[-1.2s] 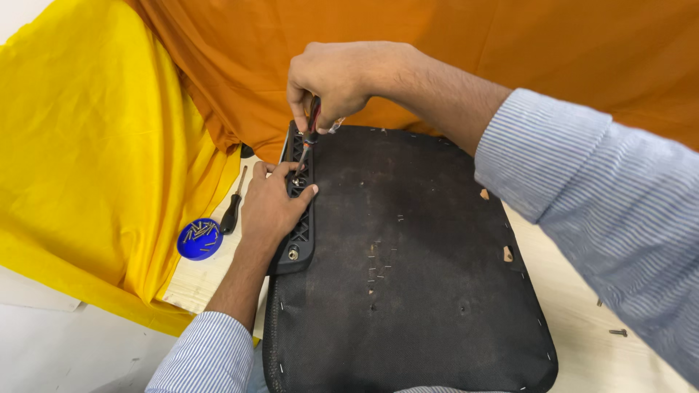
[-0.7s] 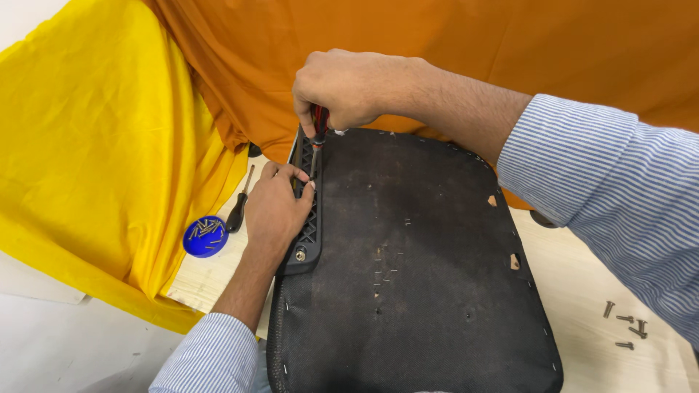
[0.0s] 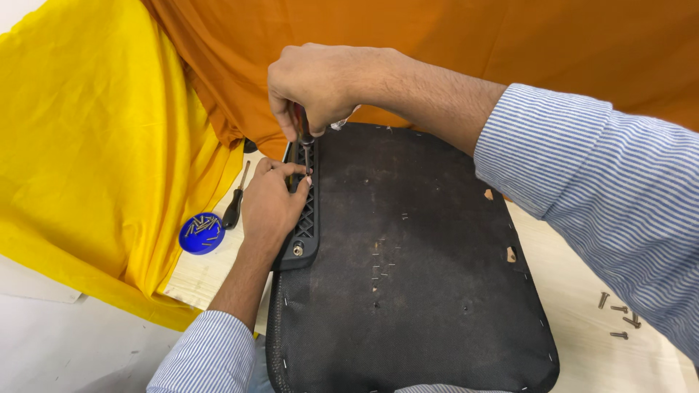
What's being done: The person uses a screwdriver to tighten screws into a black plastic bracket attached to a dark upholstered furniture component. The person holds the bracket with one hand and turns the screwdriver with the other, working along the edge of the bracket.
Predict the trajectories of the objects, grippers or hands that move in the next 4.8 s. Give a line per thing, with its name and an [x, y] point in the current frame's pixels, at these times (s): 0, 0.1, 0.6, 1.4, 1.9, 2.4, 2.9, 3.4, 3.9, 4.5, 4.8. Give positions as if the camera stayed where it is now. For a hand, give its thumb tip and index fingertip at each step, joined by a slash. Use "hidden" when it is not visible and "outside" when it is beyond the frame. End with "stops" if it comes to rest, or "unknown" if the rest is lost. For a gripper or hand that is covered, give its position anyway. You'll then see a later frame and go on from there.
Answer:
red and black screwdriver: [306, 135] [308, 136] [312, 135] [319, 134] [300, 131] [326, 134] [312, 127] [312, 134] stops
right hand: [317, 133]/[299, 132] [315, 135]/[302, 128] [324, 137]/[315, 139] [324, 120]/[336, 115] [308, 136]/[294, 141] [326, 118]/[365, 122] [316, 129]/[310, 120] [302, 122]/[309, 115] [313, 131]/[300, 119] [308, 113]/[317, 110] [307, 127]/[301, 117]

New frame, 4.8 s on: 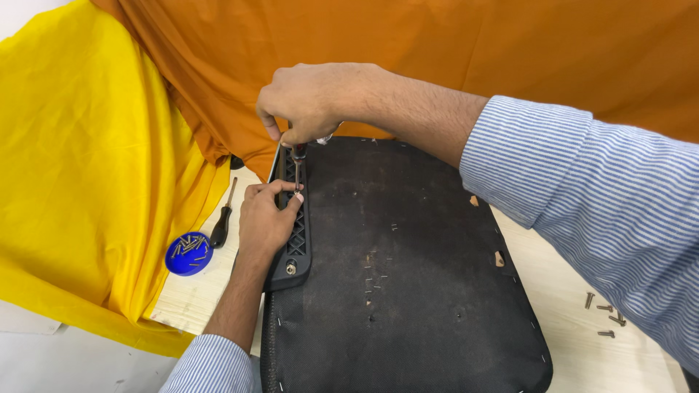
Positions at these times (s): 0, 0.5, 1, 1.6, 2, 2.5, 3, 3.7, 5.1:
red and black screwdriver: [298, 151] [293, 142] [303, 144] [319, 119] [349, 209] [342, 216] [350, 213] [358, 221] [316, 121]
left hand: [301, 199]/[296, 190] [300, 195]/[286, 193] [300, 191]/[284, 192] [290, 177]/[279, 184] [279, 181]/[277, 170] [186, 242]/[183, 248] [269, 170]/[262, 174] [315, 191]/[285, 156] [305, 169]/[288, 194]
right hand: [293, 144]/[287, 134] [302, 140]/[284, 130] [298, 131]/[302, 120] [330, 96]/[330, 100] [349, 214]/[346, 224] [345, 226]/[345, 229] [350, 222]/[350, 226] [359, 232]/[358, 235] [314, 114]/[327, 113]

